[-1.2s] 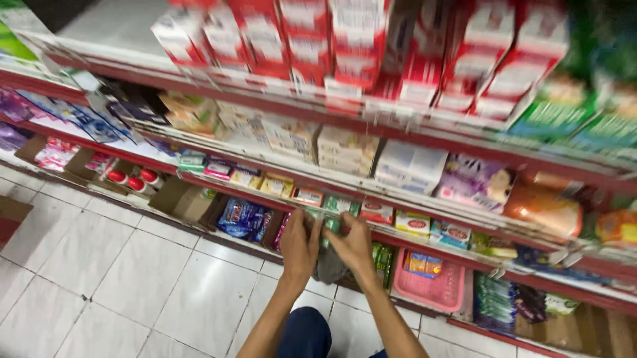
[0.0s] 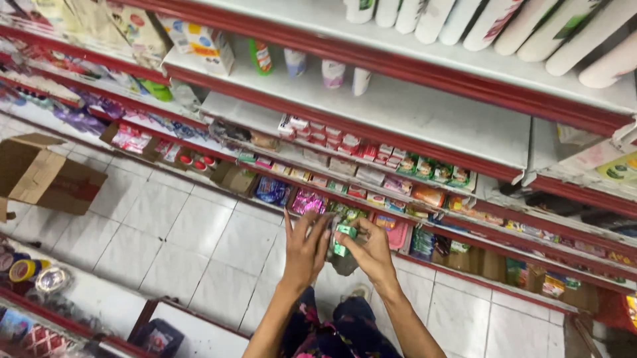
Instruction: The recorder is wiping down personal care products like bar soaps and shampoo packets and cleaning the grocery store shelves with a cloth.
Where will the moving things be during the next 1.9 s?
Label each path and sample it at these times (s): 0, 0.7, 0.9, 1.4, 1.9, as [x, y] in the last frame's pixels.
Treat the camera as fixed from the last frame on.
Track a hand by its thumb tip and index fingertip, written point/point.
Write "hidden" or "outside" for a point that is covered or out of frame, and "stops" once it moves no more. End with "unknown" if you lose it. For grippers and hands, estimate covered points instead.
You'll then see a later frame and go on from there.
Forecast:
small green soap box: [343, 239] [283, 268] [278, 244] [265, 253] [251, 257]
grey cleaning cloth: [342, 262] [222, 279] [264, 288] [272, 289] [237, 277]
left hand: [328, 233]/[330, 216] [290, 287]/[289, 253] [287, 257]/[287, 251] [278, 268]/[279, 253] [253, 263]/[261, 259]
right hand: [336, 237]/[341, 233] [291, 247]/[290, 269] [294, 243]/[291, 264] [268, 244]/[283, 227] [244, 253]/[265, 263]

